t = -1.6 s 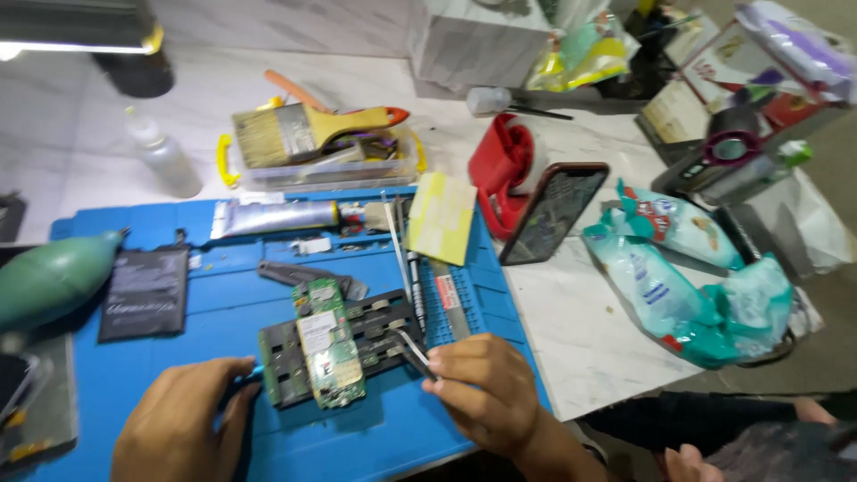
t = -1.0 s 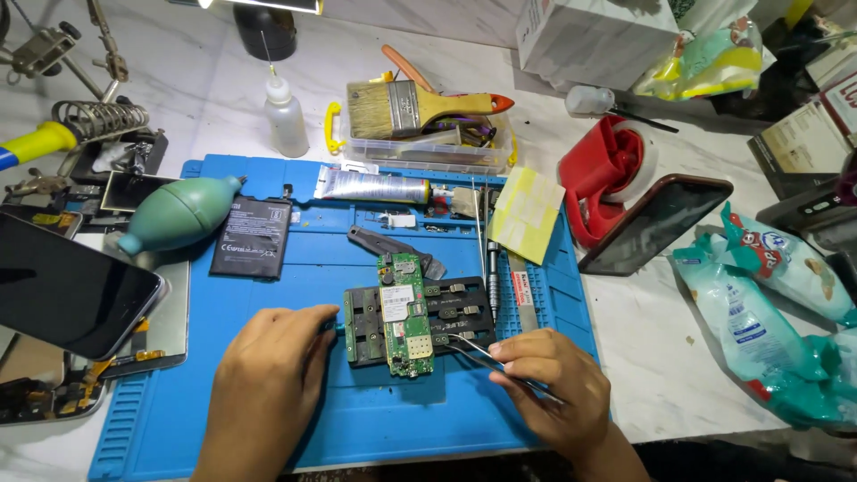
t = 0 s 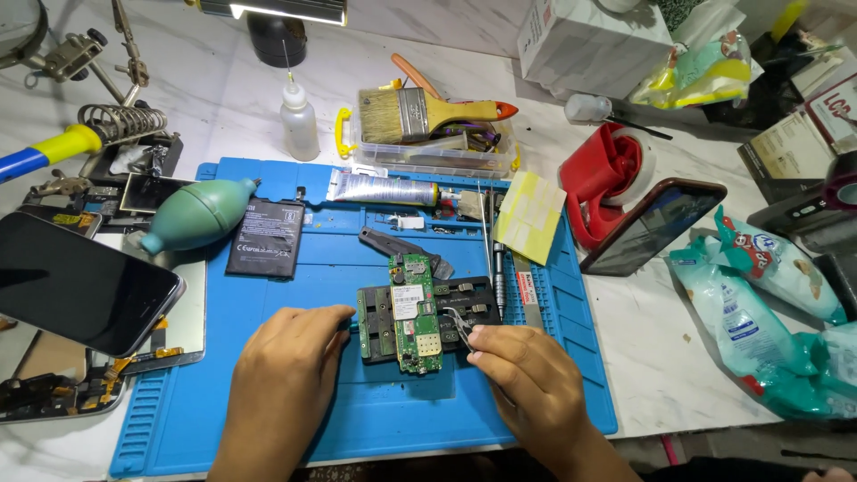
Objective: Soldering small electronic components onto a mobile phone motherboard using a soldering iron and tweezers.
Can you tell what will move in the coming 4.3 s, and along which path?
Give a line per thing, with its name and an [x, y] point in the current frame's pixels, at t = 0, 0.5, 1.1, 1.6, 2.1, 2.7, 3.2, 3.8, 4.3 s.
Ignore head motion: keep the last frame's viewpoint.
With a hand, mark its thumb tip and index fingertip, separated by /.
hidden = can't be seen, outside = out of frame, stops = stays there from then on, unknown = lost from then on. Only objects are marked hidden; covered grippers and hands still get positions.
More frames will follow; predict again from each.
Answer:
curved metal tweezers: [463, 331] [458, 324] [453, 324] [430, 326] [422, 326] [418, 329] [423, 330] [434, 330] [439, 331]
left hand: [339, 338]/[349, 315] [331, 344]/[341, 318] [323, 337]/[327, 314] [338, 338]/[347, 317] [339, 338]/[342, 320] [334, 336]/[345, 319] [341, 340]/[348, 312] [334, 328]/[343, 312] [340, 331]/[339, 323]
right hand: [478, 359]/[470, 356] [477, 360]/[468, 362] [466, 377]/[453, 363] [452, 358]/[448, 363] [444, 362]/[441, 364] [442, 361]/[438, 366] [444, 361]/[441, 367] [447, 367]/[448, 368] [448, 367]/[450, 367]

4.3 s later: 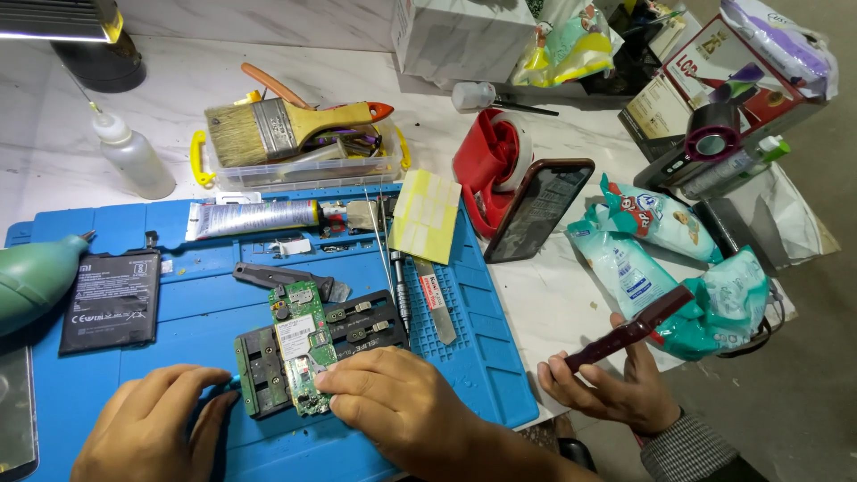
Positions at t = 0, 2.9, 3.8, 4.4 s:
curved metal tweezers: [317, 368] hidden [575, 270] [568, 272]
left hand: [226, 384]/[224, 375] [229, 407]/[233, 363] [221, 407]/[209, 366] [223, 407]/[212, 361]
right hand: [332, 405]/[335, 405] outside/[363, 467] [561, 250]/[574, 269] [557, 252]/[568, 271]

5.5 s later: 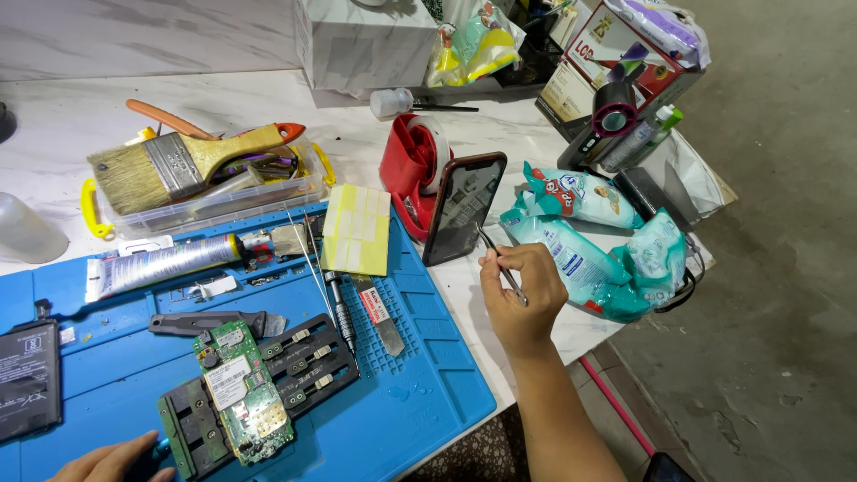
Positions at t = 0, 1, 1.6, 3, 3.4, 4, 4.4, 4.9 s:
curved metal tweezers: [502, 265] [437, 325] [337, 373] [340, 358] [333, 366] [330, 364] [329, 367] [331, 377]
left hand: [177, 470]/[159, 427] [172, 462]/[159, 429] [156, 456]/[154, 448] [144, 444]/[151, 437] [159, 456]/[150, 435] [158, 456]/[150, 438] [158, 459]/[154, 443] [164, 470]/[158, 459]
right hand: [490, 250]/[501, 265] [415, 335]/[444, 315] [328, 388]/[338, 372] [334, 368]/[334, 358] [329, 373]/[330, 365] [322, 374]/[323, 363] [324, 373]/[325, 366] [328, 378]/[330, 373]

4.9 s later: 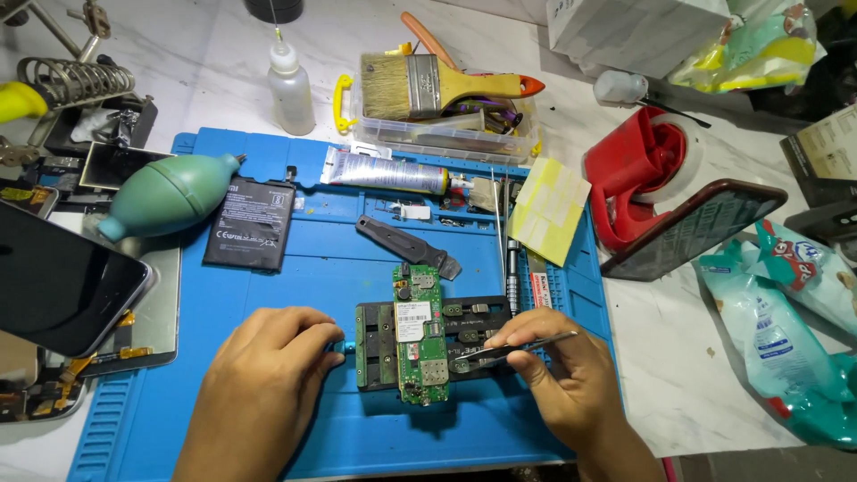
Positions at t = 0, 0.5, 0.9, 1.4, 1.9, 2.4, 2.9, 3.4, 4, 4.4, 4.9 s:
curved metal tweezers: [513, 348] [501, 366] [490, 389] [492, 391] [475, 400] [467, 397] stops
right hand: [512, 348]/[510, 343] [497, 370]/[496, 359] [482, 387]/[481, 383] [499, 411]/[504, 413] [484, 436]/[479, 423] [484, 438]/[476, 408] [474, 436]/[470, 411] [476, 435]/[472, 414] [476, 437]/[474, 424] [470, 442]/[479, 448] [469, 448]/[479, 451]

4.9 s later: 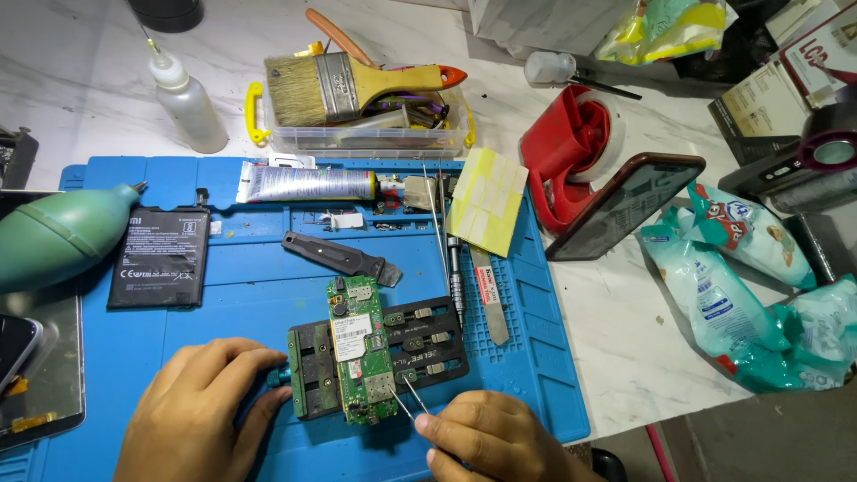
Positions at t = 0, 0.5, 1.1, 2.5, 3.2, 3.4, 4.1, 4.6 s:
curved metal tweezers: [415, 406] [419, 406] [643, 298] [699, 280] stops
right hand: [422, 462]/[431, 464] [428, 449]/[438, 458] [625, 309]/[656, 311] [679, 278]/[728, 291] [675, 279]/[721, 286] stops

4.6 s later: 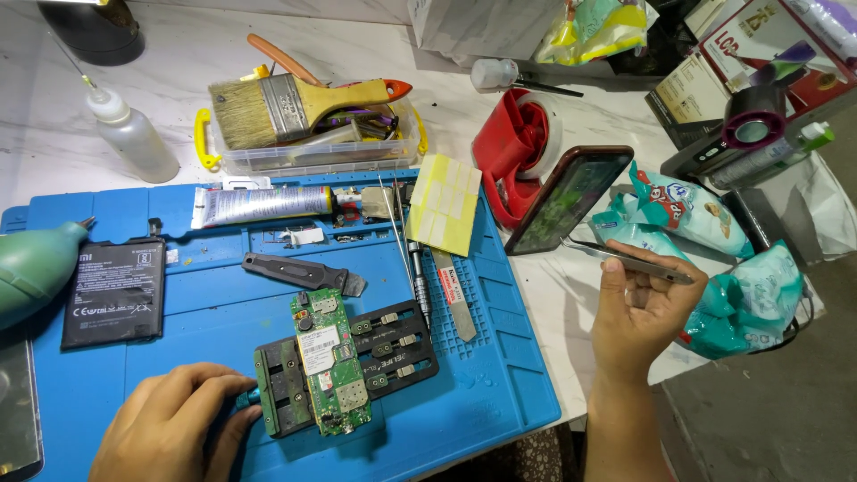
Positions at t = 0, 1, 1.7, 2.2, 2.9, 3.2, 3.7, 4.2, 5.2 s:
right hand: [613, 259]/[653, 264] [613, 261]/[656, 266] [611, 261]/[646, 271] [606, 261]/[637, 268] stops

